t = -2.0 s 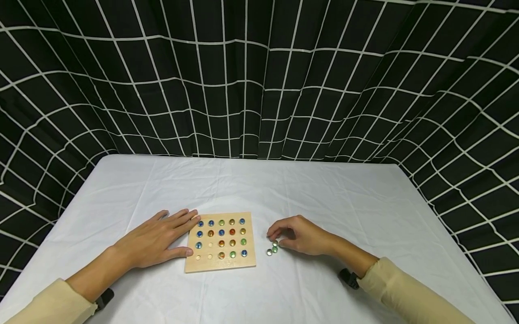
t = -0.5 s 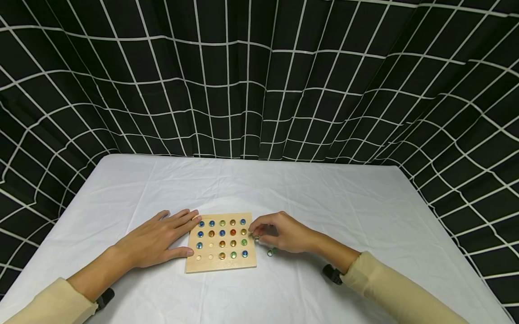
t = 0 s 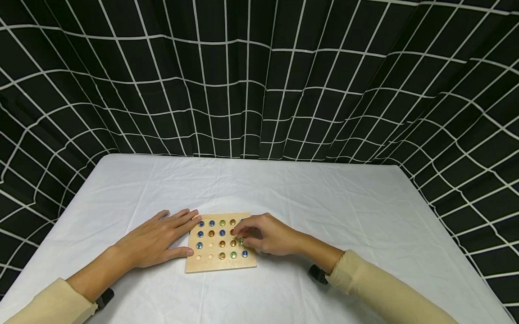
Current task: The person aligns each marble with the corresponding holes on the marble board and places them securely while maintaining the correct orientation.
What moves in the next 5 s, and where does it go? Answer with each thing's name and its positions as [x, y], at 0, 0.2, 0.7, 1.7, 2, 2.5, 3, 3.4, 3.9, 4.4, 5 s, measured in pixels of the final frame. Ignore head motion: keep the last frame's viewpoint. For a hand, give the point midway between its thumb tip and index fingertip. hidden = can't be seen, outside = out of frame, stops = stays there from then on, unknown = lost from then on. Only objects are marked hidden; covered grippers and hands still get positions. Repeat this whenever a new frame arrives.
clear yellowish glass marble: [241, 241] [234, 243] [222, 248] [210, 255] stops
green glass marble: [275, 250] [275, 250] [275, 250] [275, 250] [275, 250] [275, 250] [275, 250] [275, 250] [274, 249] [270, 244] [253, 238]
right hand: [243, 241] [236, 242] [224, 245] [212, 253] [216, 249] [251, 237] [270, 246] [277, 249] [278, 249] [273, 242] [255, 237]

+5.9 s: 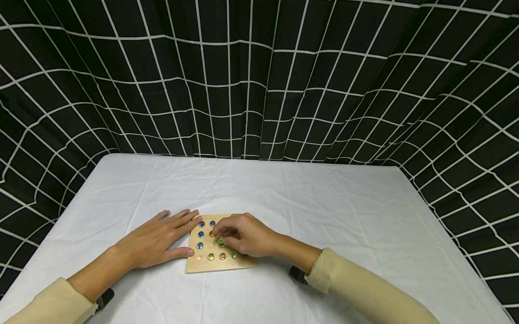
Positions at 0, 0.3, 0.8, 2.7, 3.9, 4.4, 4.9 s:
clear glass marble: [270, 253] [270, 253] [270, 253] [270, 253] [266, 253] [256, 250] [242, 249]
right hand: [222, 239] [215, 239] [212, 241] [274, 251] [269, 250] [259, 248] [245, 247]

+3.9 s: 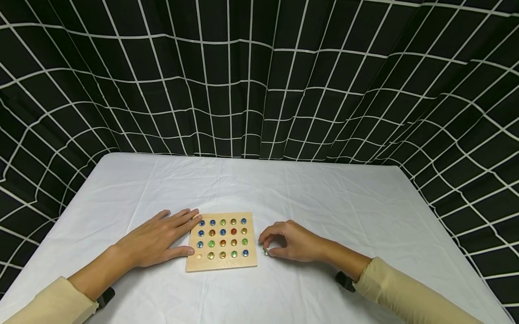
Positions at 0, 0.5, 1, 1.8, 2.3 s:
clear glass marble: [266, 252] [256, 249] [242, 248] [209, 254] hidden
right hand: [269, 249] [259, 247] [245, 247] [212, 251] unknown

